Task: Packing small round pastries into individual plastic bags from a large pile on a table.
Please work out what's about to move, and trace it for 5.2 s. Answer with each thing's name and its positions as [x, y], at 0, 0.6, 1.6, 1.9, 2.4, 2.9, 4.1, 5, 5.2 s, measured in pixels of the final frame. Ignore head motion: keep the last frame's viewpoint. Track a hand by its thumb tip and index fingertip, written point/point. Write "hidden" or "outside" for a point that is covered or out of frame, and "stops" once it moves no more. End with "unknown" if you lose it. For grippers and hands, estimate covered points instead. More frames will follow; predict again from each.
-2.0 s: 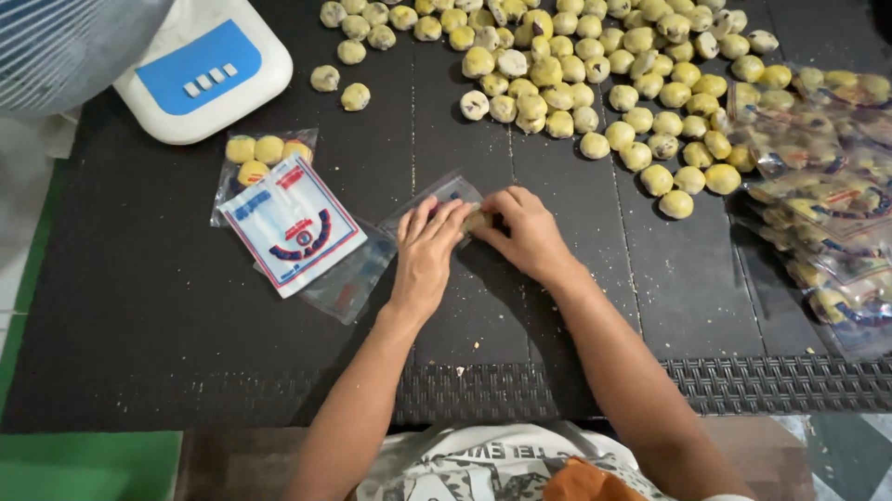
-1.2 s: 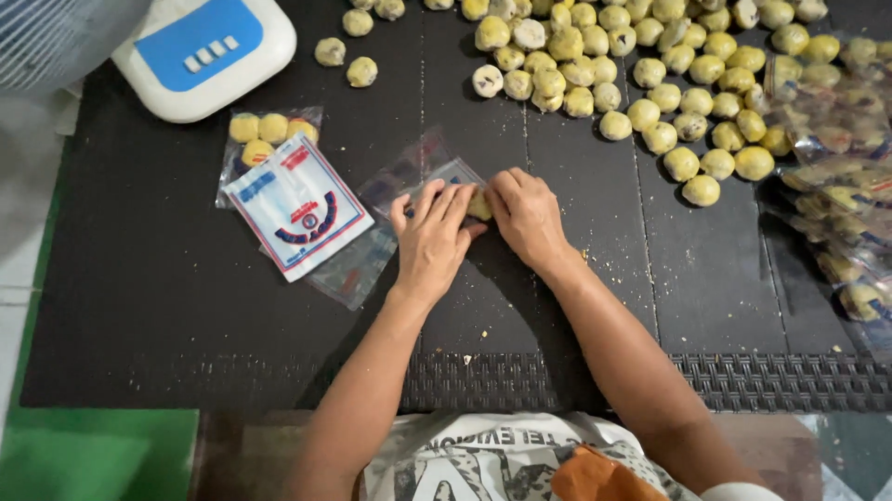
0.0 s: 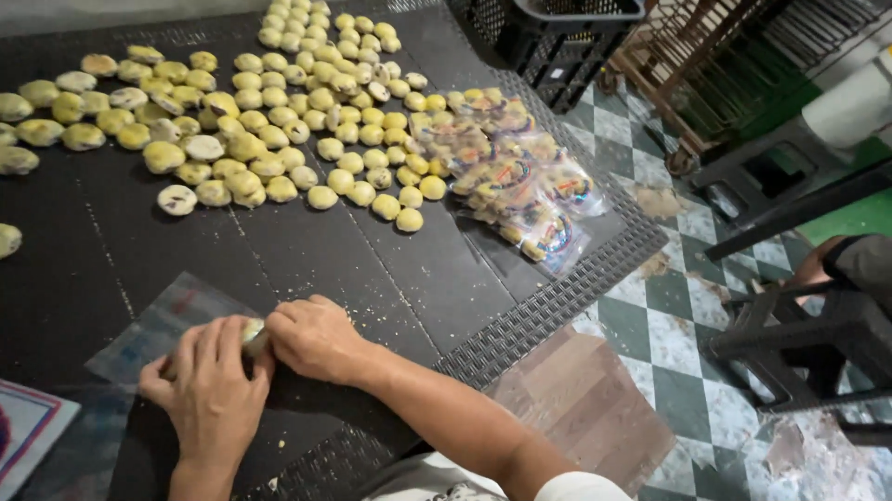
clear printed plastic bag: [181, 341] [169, 341] [176, 347] [177, 353] [137, 358] [99, 345] [170, 365] [169, 385] [174, 382]
round yellow pastry: [252, 334] [250, 339] [207, 347] [177, 324] [88, 323] [33, 296] [147, 338] [146, 362] [146, 362]
round yellow pastry: [6, 241] [6, 241] [6, 241] [6, 241] [6, 241] [6, 241] [6, 241] [239, 304] [286, 328]
left hand: [253, 346]/[245, 328] [251, 338]/[247, 322] [184, 394]/[178, 377] [153, 401]/[143, 371] [175, 392]/[164, 344] [144, 365]/[131, 333] [207, 407]/[196, 363] [223, 402]/[208, 369] [217, 402]/[206, 368]
right hand: [272, 338]/[282, 335] [270, 348]/[278, 346] [254, 352]/[251, 348] [252, 347]/[217, 326] [108, 335]/[102, 295] outside [221, 273]/[219, 273] [245, 325]/[220, 305] [276, 348]/[273, 320]

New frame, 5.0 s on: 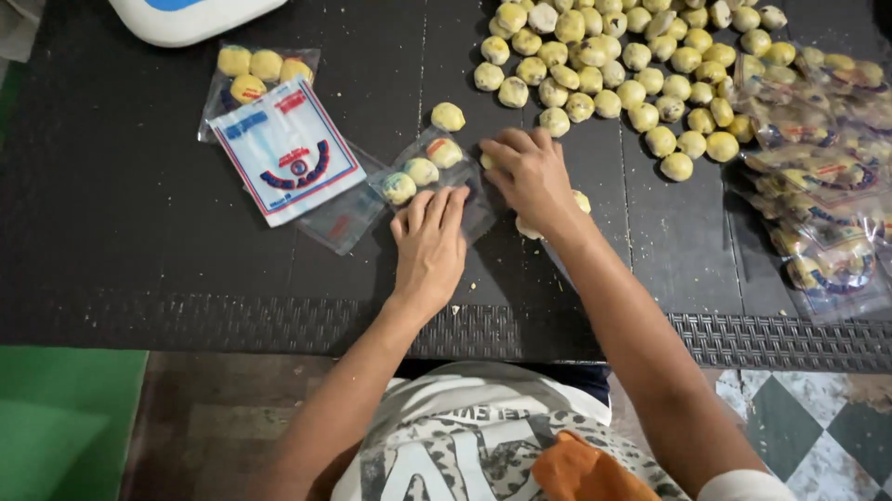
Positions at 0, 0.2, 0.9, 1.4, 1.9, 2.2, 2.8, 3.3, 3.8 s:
round yellow pastry: [443, 152] [443, 152] [443, 152] [443, 152] [452, 160] [465, 156] [464, 154] [454, 149] [463, 146]
round yellow pastry: [491, 159] [525, 198] [527, 233] hidden hidden hidden hidden hidden hidden
left hand: [458, 226]/[466, 193] [459, 222]/[467, 190] [477, 227]/[476, 206] [469, 223]/[478, 204] [420, 226]/[407, 213] [410, 215]/[407, 197] [411, 204]/[409, 187] [417, 203]/[419, 207] [434, 216]/[447, 197]
right hand: [494, 177]/[489, 148] [513, 209]/[527, 184] [522, 247]/[534, 224] [481, 231]/[498, 201] [466, 219]/[472, 215] [471, 214]/[475, 213] [463, 204]/[441, 170] [465, 208]/[458, 171] [495, 202]/[490, 196]

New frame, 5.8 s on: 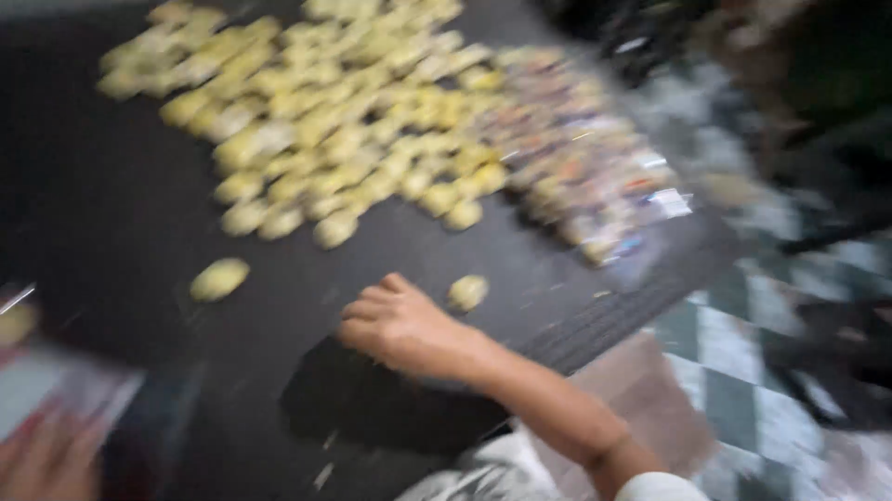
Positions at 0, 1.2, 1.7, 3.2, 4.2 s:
clear printed plastic bag: hidden [173, 397] [193, 390] [255, 351] [242, 351]
round yellow pastry: [219, 278] [219, 278] [246, 296] hidden hidden
right hand: [346, 342]/[357, 344] [247, 357]/[238, 357] [254, 310]/[226, 292] [324, 369]/[329, 358] [332, 375]/[339, 343]

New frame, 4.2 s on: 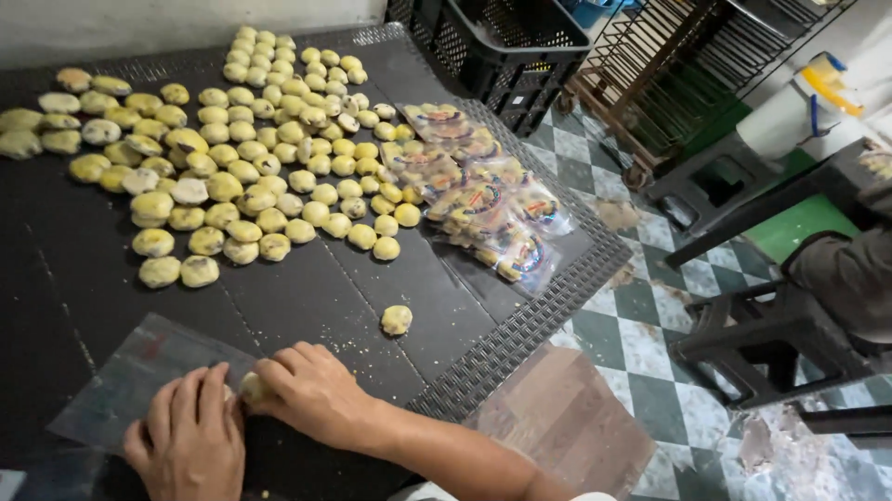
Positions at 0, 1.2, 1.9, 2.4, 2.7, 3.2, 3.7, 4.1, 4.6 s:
clear printed plastic bag: [151, 390] [128, 391] [123, 409] [64, 428] [87, 432] [134, 425] [143, 415] [142, 423] [136, 422]
round yellow pastry: hidden hidden [171, 280] [122, 280] [172, 278] [246, 348] [270, 326] [257, 405] hidden
left hand: [224, 385]/[222, 366] [159, 435]/[180, 392] [83, 479]/[66, 438] [102, 467]/[95, 421] [140, 452]/[117, 420] [191, 439]/[164, 415] [211, 426]/[173, 403] [195, 433]/[165, 402] [236, 419]/[191, 386]
right hand: [256, 403]/[260, 369] [222, 403]/[213, 398] [215, 403]/[167, 368] [137, 300]/[115, 273] [196, 306]/[171, 281] [249, 359]/[259, 339] [291, 347]/[267, 325] [263, 420]/[276, 394] [369, 349]/[366, 319]

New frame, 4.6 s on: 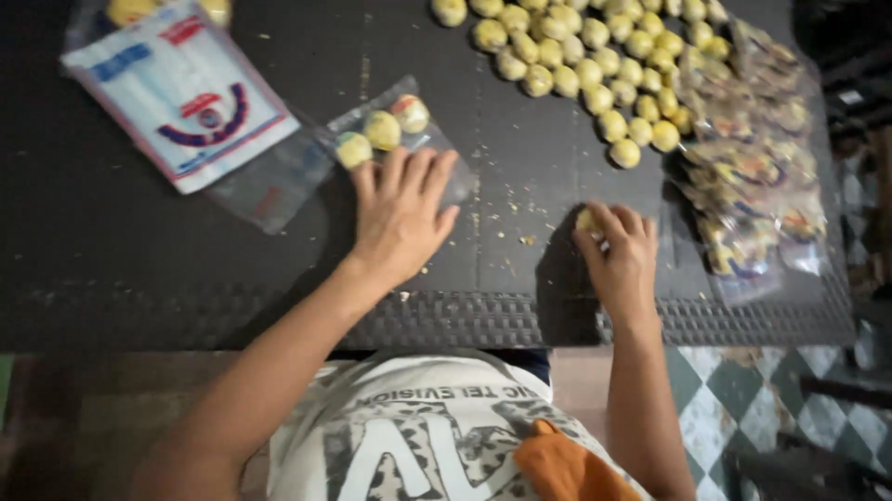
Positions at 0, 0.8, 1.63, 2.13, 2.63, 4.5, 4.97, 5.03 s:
clear printed plastic bag: [397, 150] [401, 153] [409, 134] [433, 133] [409, 142] [412, 106] [416, 147] [426, 154]
speckled yellow pastry: [590, 223] [450, 200] hidden hidden hidden hidden hidden hidden
left hand: [451, 206]/[453, 152] [432, 198]/[444, 172] [458, 181]/[470, 150] [453, 171]/[477, 134] [384, 171]/[388, 168] unknown
right hand: [570, 235]/[589, 208] [471, 209]/[476, 175] [462, 199]/[451, 186] [458, 215]/[448, 194] [434, 201]/[440, 191] [408, 134]/[408, 115] [418, 190]/[417, 179] [427, 198]/[429, 196]

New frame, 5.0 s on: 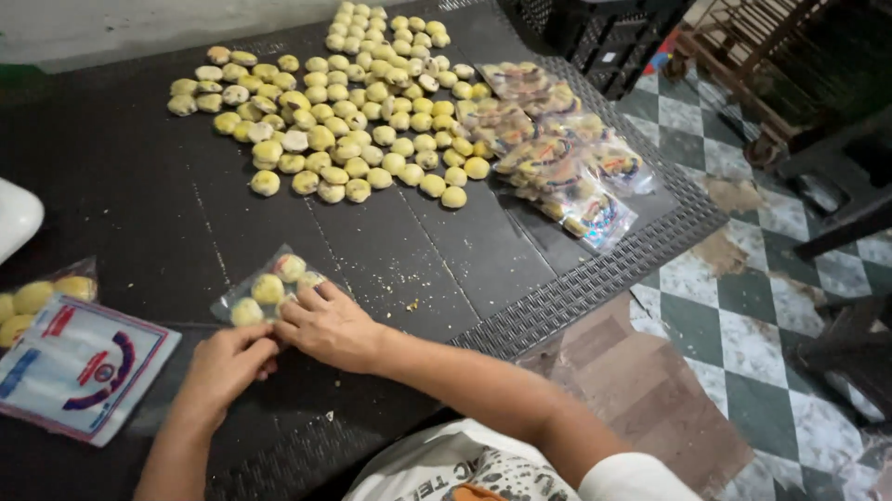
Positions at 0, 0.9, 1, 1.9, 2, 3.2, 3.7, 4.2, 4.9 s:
clear printed plastic bag: [273, 298] [497, 69] [509, 73] hidden hidden hidden hidden hidden hidden
clear printed plastic bag: hidden hidden hidden hidden hidden [187, 354] [208, 323] [210, 319] [217, 319]
bunch of yellow pastries: [223, 82] [223, 82] [223, 82] [208, 79] [214, 103] [244, 175] stops
round yellow pastry: hidden hidden hidden hidden hidden [275, 255] [269, 273] [290, 320] hidden
round yellow pastry: hidden hidden hidden hidden hidden hidden hidden [288, 278] [308, 301]
left hand: [273, 347]/[283, 354] [123, 380]/[111, 364] [143, 393]/[125, 378] [148, 393]/[145, 398] [127, 374]/[131, 372] [204, 348]/[181, 362] [250, 357]/[233, 326] [265, 346]/[251, 310] [252, 341]/[245, 308]
right hand: [288, 328]/[291, 326] [511, 56]/[505, 49] [523, 72]/[532, 80] [148, 86]/[162, 58] [169, 115]/[171, 95] [260, 327]/[258, 324] [263, 282]/[250, 257] [295, 338]/[286, 308] [309, 317]/[316, 295]

